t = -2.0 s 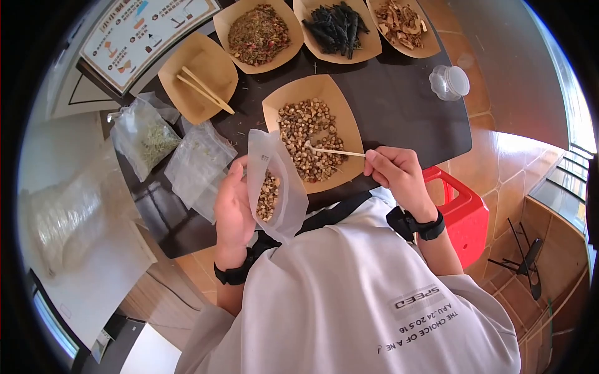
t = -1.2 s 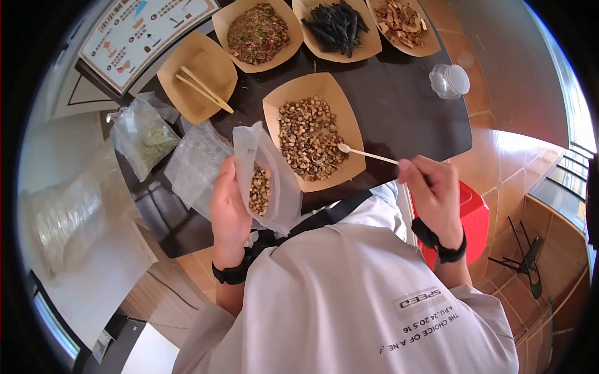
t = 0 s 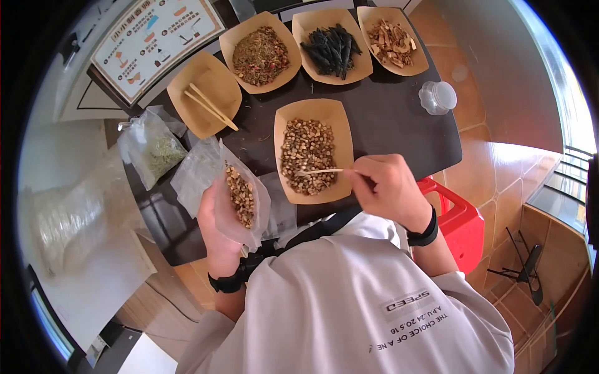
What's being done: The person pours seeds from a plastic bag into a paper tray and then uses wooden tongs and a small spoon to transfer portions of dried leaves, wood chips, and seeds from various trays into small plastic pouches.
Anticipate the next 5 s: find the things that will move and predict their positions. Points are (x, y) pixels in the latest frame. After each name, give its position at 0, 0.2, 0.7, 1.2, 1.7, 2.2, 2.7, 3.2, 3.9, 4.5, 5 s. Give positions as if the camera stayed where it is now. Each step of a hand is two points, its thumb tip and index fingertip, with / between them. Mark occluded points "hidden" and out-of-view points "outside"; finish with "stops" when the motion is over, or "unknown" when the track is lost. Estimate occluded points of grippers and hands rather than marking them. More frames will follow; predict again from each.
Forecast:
translucent plastic pouch with seeds: (241, 194) (264, 199) (268, 195) (268, 186) (269, 188) (265, 186) (271, 195) (271, 188) (264, 185) (266, 195) (269, 192)
small long-handled spoon: (323, 171) (348, 140) (332, 166) (367, 159) (330, 158) (358, 153) (332, 171) (363, 169) (334, 185) (327, 173) (331, 191)
left hand: (230, 188)/(233, 173) (229, 182)/(250, 171) (234, 183)/(255, 173) (229, 173)/(253, 162) (223, 175)/(250, 165) (226, 175)/(253, 164) (229, 180)/(256, 172) (234, 175)/(256, 163) (223, 174)/(243, 162) (222, 178)/(258, 169) (226, 172)/(255, 162)
right hand: (351, 173)/(364, 181) (376, 154)/(380, 164) (366, 158)/(368, 180) (400, 170)/(396, 184) (362, 151)/(365, 173) (395, 169)/(395, 182) (365, 165)/(367, 188) (397, 179)/(396, 195) (375, 175)/(375, 199) (358, 166)/(360, 187) (376, 187)/(376, 202)

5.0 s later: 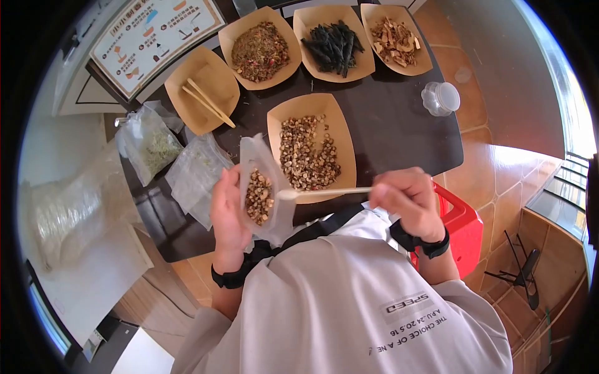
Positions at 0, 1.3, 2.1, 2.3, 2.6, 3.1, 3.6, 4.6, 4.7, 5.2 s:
small long-handled spoon: (328, 192) (343, 166) (343, 169) (343, 180) (368, 165) (334, 170) (346, 153) (353, 162) (351, 162) (340, 170)
left hand: (221, 169)/(251, 160) (228, 171)/(253, 162) (225, 171)/(251, 161) (228, 171)/(248, 162) (233, 172)/(253, 161) (215, 180)/(235, 168) (223, 175)/(245, 165) (225, 177)/(246, 166) (225, 181)/(246, 170) (229, 176)/(249, 166)
right hand: (374, 189)/(374, 205) (383, 167)/(380, 191) (378, 167)/(376, 190) (384, 178)/(380, 199) (399, 182)/(398, 196) (367, 167)/(366, 189) (386, 164)/(380, 181) (387, 179)/(383, 194) (380, 173)/(379, 185) (376, 167)/(373, 191)

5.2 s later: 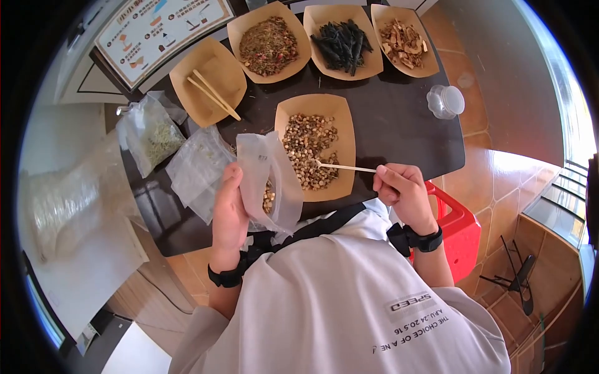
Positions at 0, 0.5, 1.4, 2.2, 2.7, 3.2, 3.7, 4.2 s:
translucent plastic pouch with seeds: (268, 182) (263, 180) (269, 182) (270, 175) (281, 186) (269, 176) (279, 186) (271, 182)
small long-handled spoon: (345, 167) (351, 154) (362, 139) (328, 190) (339, 175) (336, 184) (337, 169) (330, 186)
right hand: (381, 166)/(378, 190) (382, 164)/(380, 181) (394, 154)/(391, 170) (381, 194)/(379, 202) (369, 173)/(367, 195) (379, 184)/(376, 203) (365, 171)/(364, 190) (376, 181)/(374, 205)

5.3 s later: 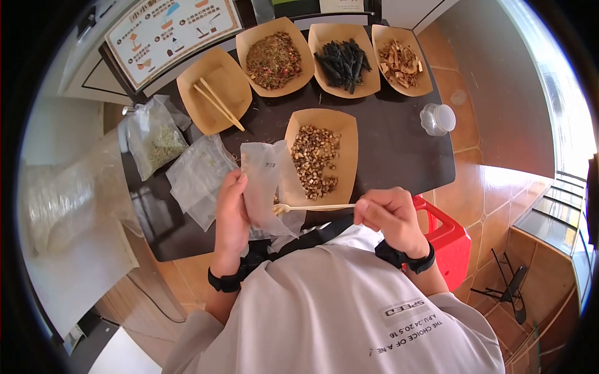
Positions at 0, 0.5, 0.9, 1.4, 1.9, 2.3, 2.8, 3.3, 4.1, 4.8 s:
translucent plastic pouch with seeds: (271, 189) (280, 209) (269, 193) (274, 195) (278, 196) (279, 185) (287, 195) (279, 187) (278, 190) (252, 199)
small long-handled spoon: (317, 207) (334, 171) (345, 178) (357, 188) (339, 172) (330, 197) (342, 179) (346, 178) (340, 174) (340, 184)
paper tray of seeds: (321, 158) (316, 161) (312, 161) (313, 161) (316, 149) stops
left hand: (236, 176)/(254, 166) (247, 190)/(269, 188) (233, 179)/(255, 175) (236, 174)/(268, 169) (233, 171)/(272, 167) (235, 172)/(269, 162) (247, 169)/(281, 169) (240, 171)/(270, 163) (236, 173)/(270, 168) (227, 176)/(254, 174)
right hand: (366, 196)/(364, 218) (364, 171)/(363, 191) (381, 175)/(379, 200) (386, 194)/(387, 211) (370, 171)/(367, 193) (378, 191)/(373, 214) (371, 182)/(367, 203) (385, 182)/(379, 206) (375, 176)/(371, 198) (367, 199)/(374, 205)

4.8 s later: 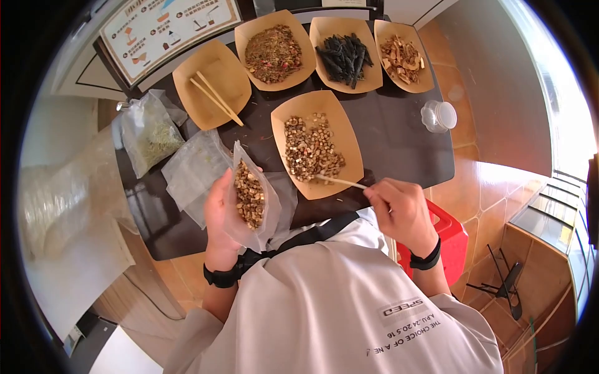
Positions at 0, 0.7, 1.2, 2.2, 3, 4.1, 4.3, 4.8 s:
translucent plastic pouch with seeds: (252, 196) (284, 199) (286, 173) (277, 173) (278, 171) (275, 171) (280, 172) (262, 176)
small long-handled spoon: (342, 181) (346, 172) (337, 188) (332, 189) (352, 161) (347, 168) (353, 165) (365, 155)
left hand: (226, 173)/(253, 170) (256, 168)/(290, 172) (248, 163)/(272, 153) (243, 164)/(263, 154) (243, 157)/(269, 148) (238, 163)/(263, 152) (247, 162)/(271, 152) (215, 164)/(250, 146)
right hand: (370, 196)/(377, 202) (374, 173)/(371, 195) (386, 190)/(381, 209) (382, 192)/(375, 208) (387, 165)/(383, 188) (383, 173)/(376, 196) (390, 178)/(382, 195) (392, 171)/(390, 183)

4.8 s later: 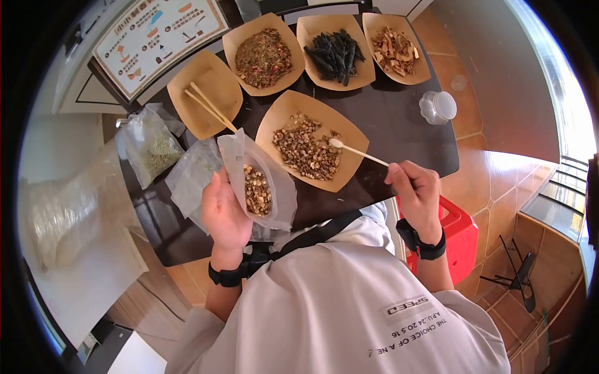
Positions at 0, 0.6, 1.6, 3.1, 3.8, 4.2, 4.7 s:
translucent plastic pouch with seeds: (257, 181) (260, 190) (265, 181) (265, 167) (267, 179) (266, 175) (271, 188)
small long-handled spoon: (360, 153) (326, 139) (338, 159) (322, 185) (339, 161) (342, 159) (332, 161)
paper tray of seeds: (312, 141) (312, 139) (325, 148) (328, 136) stops
left hand: (210, 173)/(244, 152) (204, 175)/(249, 154) (217, 173)/(258, 160) (224, 169)/(252, 151) (224, 176)/(255, 161) (227, 170)/(257, 156) (226, 170)/(264, 160)
right hand: (389, 167)/(389, 180) (359, 153)/(365, 158) (374, 161)/(373, 184) (376, 182)/(375, 199) (371, 163)/(368, 186) (378, 176)/(374, 195) (362, 165)/(358, 187)

